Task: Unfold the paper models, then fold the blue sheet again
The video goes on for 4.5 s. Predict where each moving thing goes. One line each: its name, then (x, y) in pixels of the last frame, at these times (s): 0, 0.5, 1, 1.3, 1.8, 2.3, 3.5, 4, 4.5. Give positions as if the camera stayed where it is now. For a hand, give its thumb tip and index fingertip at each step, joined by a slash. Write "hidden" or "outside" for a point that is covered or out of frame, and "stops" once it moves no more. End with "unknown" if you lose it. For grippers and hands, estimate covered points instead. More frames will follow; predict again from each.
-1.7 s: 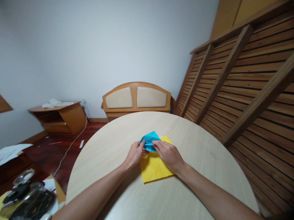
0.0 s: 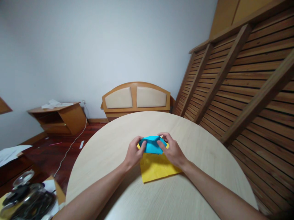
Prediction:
blue paper sheet: (152, 145) (153, 146) (153, 145) (152, 144) (149, 145) (148, 142) (150, 139) (151, 147) (149, 152)
left hand: (147, 141)/(147, 143) (148, 142)/(148, 144) (147, 141)/(146, 148) (144, 140)/(144, 147) (141, 136)/(142, 144) (138, 136)/(139, 144) (146, 150)/(151, 150) (145, 145)/(148, 144) (147, 145)/(150, 144)
right hand: (158, 141)/(157, 136) (154, 148)/(157, 133) (156, 147)/(157, 134) (157, 147)/(156, 135) (154, 155)/(154, 140) (156, 150)/(158, 133) (161, 147)/(161, 149) (159, 147)/(158, 147) (155, 150)/(151, 146)

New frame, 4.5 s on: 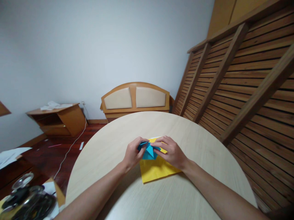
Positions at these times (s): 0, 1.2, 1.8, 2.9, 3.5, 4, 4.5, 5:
blue paper sheet: (148, 152) (150, 146) (151, 147) (150, 154) (150, 152) (151, 151) (154, 142) (153, 144)
left hand: (146, 145)/(149, 143) (146, 145)/(148, 144) (143, 145)/(150, 145) (144, 142)/(147, 141) (145, 140)/(147, 144) (147, 140)/(147, 145) (139, 136)/(140, 139) (144, 137)/(145, 143)
right hand: (154, 149)/(151, 146) (156, 161)/(154, 149) (159, 141)/(157, 134) (154, 146)/(151, 140) (154, 147)/(154, 142) (156, 143)/(156, 143) (164, 133)/(166, 135) (164, 136)/(165, 129)

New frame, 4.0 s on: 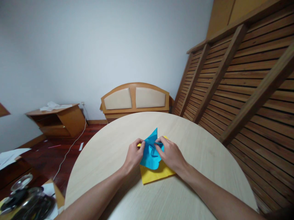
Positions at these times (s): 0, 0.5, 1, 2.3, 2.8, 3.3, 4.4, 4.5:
blue paper sheet: (151, 152) (154, 143) (153, 145) (149, 138) (149, 142) (160, 157) (159, 153) (158, 152)
yellow paper stack: (159, 172) (159, 172) (159, 172) (159, 172) (159, 172) (159, 172) (138, 153) (138, 156)
left hand: (146, 141)/(147, 146) (139, 136)/(140, 140) (144, 138)/(144, 144) (137, 137)/(143, 139) (134, 135)/(138, 139) (144, 147)/(138, 136) (165, 168)/(170, 156) (172, 180)/(175, 163)
right hand: (156, 144)/(155, 144) (164, 133)/(166, 136) (164, 136)/(164, 130) (156, 148)/(150, 147) (169, 146)/(164, 146) (166, 144)/(162, 139) (163, 143)/(161, 141) (163, 143)/(161, 141)

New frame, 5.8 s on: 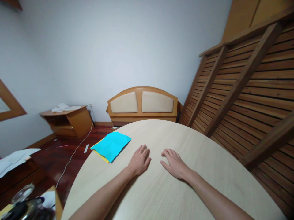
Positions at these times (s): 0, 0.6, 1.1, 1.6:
left hand: (149, 157)/(149, 149) (154, 170)/(155, 158) (155, 177)/(155, 161) (155, 177)/(155, 162)
right hand: (162, 160)/(162, 156) (161, 166)/(160, 155) (159, 174)/(158, 159) (159, 173)/(158, 159)

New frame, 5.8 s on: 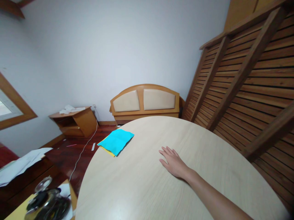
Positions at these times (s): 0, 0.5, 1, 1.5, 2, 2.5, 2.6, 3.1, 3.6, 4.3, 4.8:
blue paper sheet: (116, 141) (116, 141) (116, 141) (116, 141) (116, 141) (116, 141) (116, 141) (116, 141) (116, 141) (135, 144) (163, 156)

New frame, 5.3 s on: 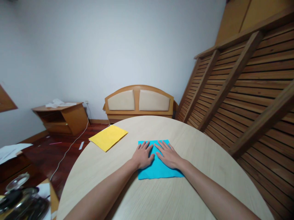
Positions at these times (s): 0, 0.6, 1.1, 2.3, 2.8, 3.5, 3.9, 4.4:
blue paper sheet: (158, 160) (160, 162) (158, 163) (156, 156) (155, 154) (156, 155) (155, 151) (158, 140)
left hand: (155, 155)/(153, 145) (155, 155)/(154, 145) (155, 159)/(155, 147) (152, 159)/(151, 147) (151, 174)/(152, 154) (146, 167)/(148, 161) (143, 155)/(138, 158) (144, 142)/(143, 141)
right hand: (156, 153)/(155, 144) (155, 154)/(155, 145) (156, 155)/(155, 147) (163, 157)/(162, 148) (161, 175)/(156, 154) (170, 165)/(165, 159) (171, 155)/(172, 160) (170, 142)/(168, 139)

